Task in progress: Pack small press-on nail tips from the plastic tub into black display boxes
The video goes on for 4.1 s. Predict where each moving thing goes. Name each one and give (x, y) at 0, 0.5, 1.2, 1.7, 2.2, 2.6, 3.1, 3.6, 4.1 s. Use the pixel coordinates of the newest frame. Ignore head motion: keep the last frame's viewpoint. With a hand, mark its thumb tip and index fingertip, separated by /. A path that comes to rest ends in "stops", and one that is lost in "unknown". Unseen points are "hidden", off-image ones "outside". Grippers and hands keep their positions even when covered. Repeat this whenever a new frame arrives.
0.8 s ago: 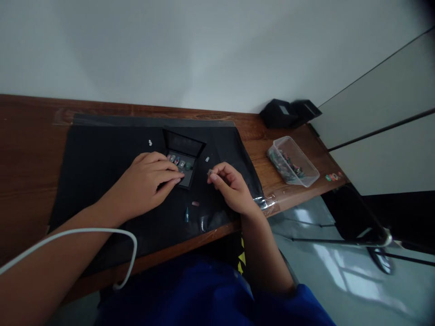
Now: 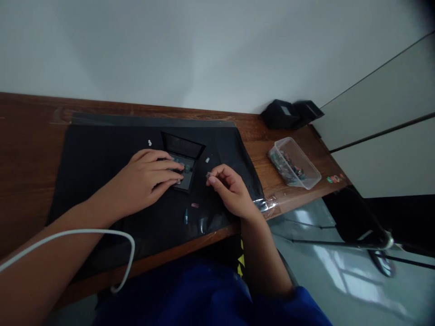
silvery decorated nail tip: (208, 175) (208, 175) (206, 175) (207, 175) (207, 175) (206, 176) (206, 176) (207, 177) (199, 186)
left hand: (174, 178)/(182, 182) (178, 180)/(176, 181) (182, 181)/(168, 186) (176, 191)/(181, 185) (169, 179)/(176, 173) (170, 177)/(168, 170) (168, 178)/(171, 170) (172, 178)/(173, 173) (183, 188)/(182, 178)
right hand: (208, 176)/(211, 180) (207, 176)/(210, 180) (206, 177)/(209, 180) (204, 178)/(209, 178) (204, 179)/(208, 179) (204, 179)/(209, 178) (204, 179)/(208, 179) (203, 180)/(208, 180) (197, 191)/(200, 188)

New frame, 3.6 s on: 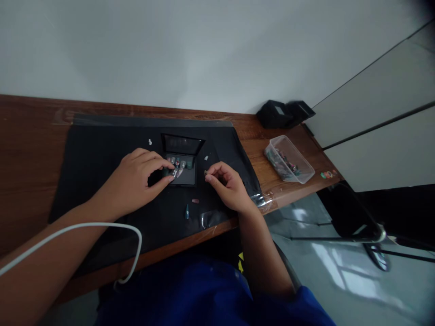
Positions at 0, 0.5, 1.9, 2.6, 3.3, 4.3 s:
silvery decorated nail tip: (206, 173) (199, 181) (195, 181) stops
left hand: (173, 175)/(173, 171) (184, 183)/(182, 174) (151, 151)/(155, 152) (160, 159)/(163, 161) (164, 170)/(179, 172) (159, 170)/(174, 173)
right hand: (203, 176)/(207, 176) (198, 185)/(200, 183) (194, 183)/(193, 183) stops

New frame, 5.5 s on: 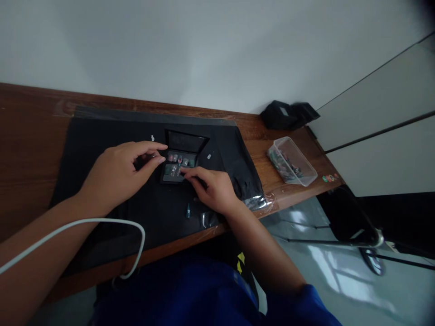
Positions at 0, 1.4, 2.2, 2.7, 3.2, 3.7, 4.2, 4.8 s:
silvery decorated nail tip: (184, 173) (194, 173) (194, 173) (194, 174) (197, 176) (197, 175) (196, 175) (186, 171)
left hand: (161, 157)/(167, 149) (175, 166)/(181, 166) (188, 173)/(193, 175) (188, 171)/(190, 171) (186, 172)/(188, 168) (184, 174)/(192, 177) (178, 177)/(192, 180) (180, 176)/(190, 159)
right hand: (189, 178)/(182, 178) (198, 174)/(190, 175) (199, 175)/(191, 176) (198, 177)/(192, 177) (200, 176)/(194, 177) (201, 175)/(195, 175) (201, 176)/(195, 176) (200, 175)/(193, 173)

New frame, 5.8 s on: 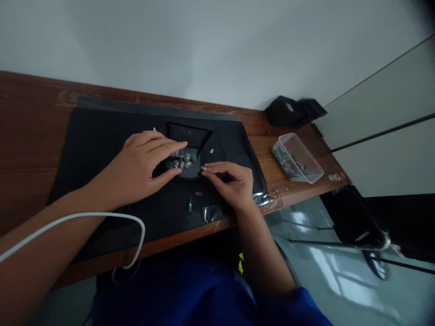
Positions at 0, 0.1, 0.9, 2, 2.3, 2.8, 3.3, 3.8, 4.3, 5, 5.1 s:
clear plastic tub of nail tips: (297, 159) (297, 159) (297, 159) (297, 159) (297, 159) (297, 159) (297, 159) (295, 158) (302, 161) (301, 161) (306, 164)
left hand: (179, 168)/(188, 144) (179, 168)/(188, 145) (179, 167)/(184, 141) (177, 169)/(189, 145) (177, 172)/(187, 145) (178, 171)/(185, 149) (178, 171)/(185, 151) (176, 164)/(180, 150) (175, 164)/(182, 148) (171, 161)/(180, 149) (171, 161)/(179, 150)
right hand: (202, 172)/(204, 174) (203, 172)/(204, 175) (204, 172)/(206, 173) (300, 171)/(305, 174) (308, 167)/(317, 170) (313, 163)/(319, 167) (307, 165)/(312, 163) (303, 166)/(306, 166) (299, 166)/(304, 162) (299, 165)/(300, 160) (282, 167)/(282, 164)

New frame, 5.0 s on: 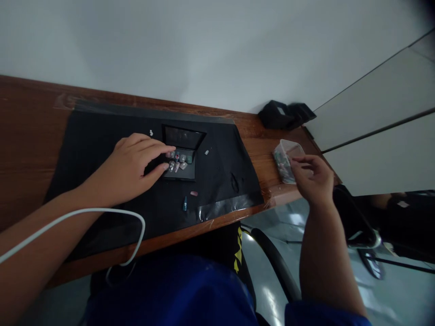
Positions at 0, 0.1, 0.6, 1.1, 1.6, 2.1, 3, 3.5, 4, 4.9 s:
mauve nail tip: (194, 193) (194, 193) (195, 192) (196, 191) (207, 161) (191, 168) (196, 167) (193, 170) (191, 168) (189, 172)
left hand: (167, 162)/(175, 151) (166, 162)/(175, 152) (168, 162)/(174, 157) (166, 160)/(174, 158) (170, 162)/(174, 155) (171, 162)/(176, 157) (176, 171)/(182, 172) (178, 173)/(183, 173) (181, 175)/(179, 177) (184, 191)/(181, 187)
right hand: (290, 166)/(290, 161) (274, 168)/(273, 164) (192, 191)/(189, 186) (195, 188)/(194, 192) (209, 162)/(203, 164) (193, 168)/(188, 170) (198, 169)/(196, 167) (195, 173)/(192, 174) (194, 168)/(190, 168) (187, 174)/(187, 170)

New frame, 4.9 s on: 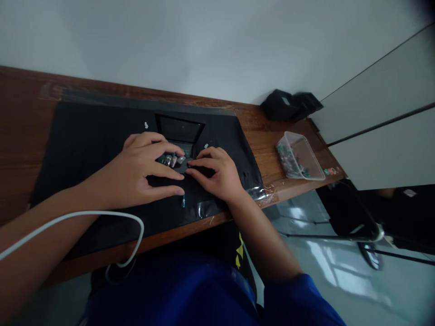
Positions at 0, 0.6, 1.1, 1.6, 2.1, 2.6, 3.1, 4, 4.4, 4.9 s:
mauve nail tip: (188, 167) (190, 167) (201, 162) (202, 166) stops
left hand: (182, 187)/(179, 182) (186, 202)/(185, 190) (183, 204)/(186, 197) (188, 203)/(187, 199) (190, 201)/(187, 200) (190, 200)/(186, 202) (187, 197)/(182, 202) (181, 188)/(177, 195) (180, 187)/(178, 193) (181, 187)/(179, 192)
right hand: (185, 169)/(185, 165) (188, 167)/(191, 168) (202, 162)/(200, 162) (207, 153)/(203, 141) (211, 151)/(209, 152) (210, 153)/(209, 154) (210, 158)/(208, 158) (210, 162)/(207, 159) (207, 161)/(207, 160) (209, 161)/(207, 156)

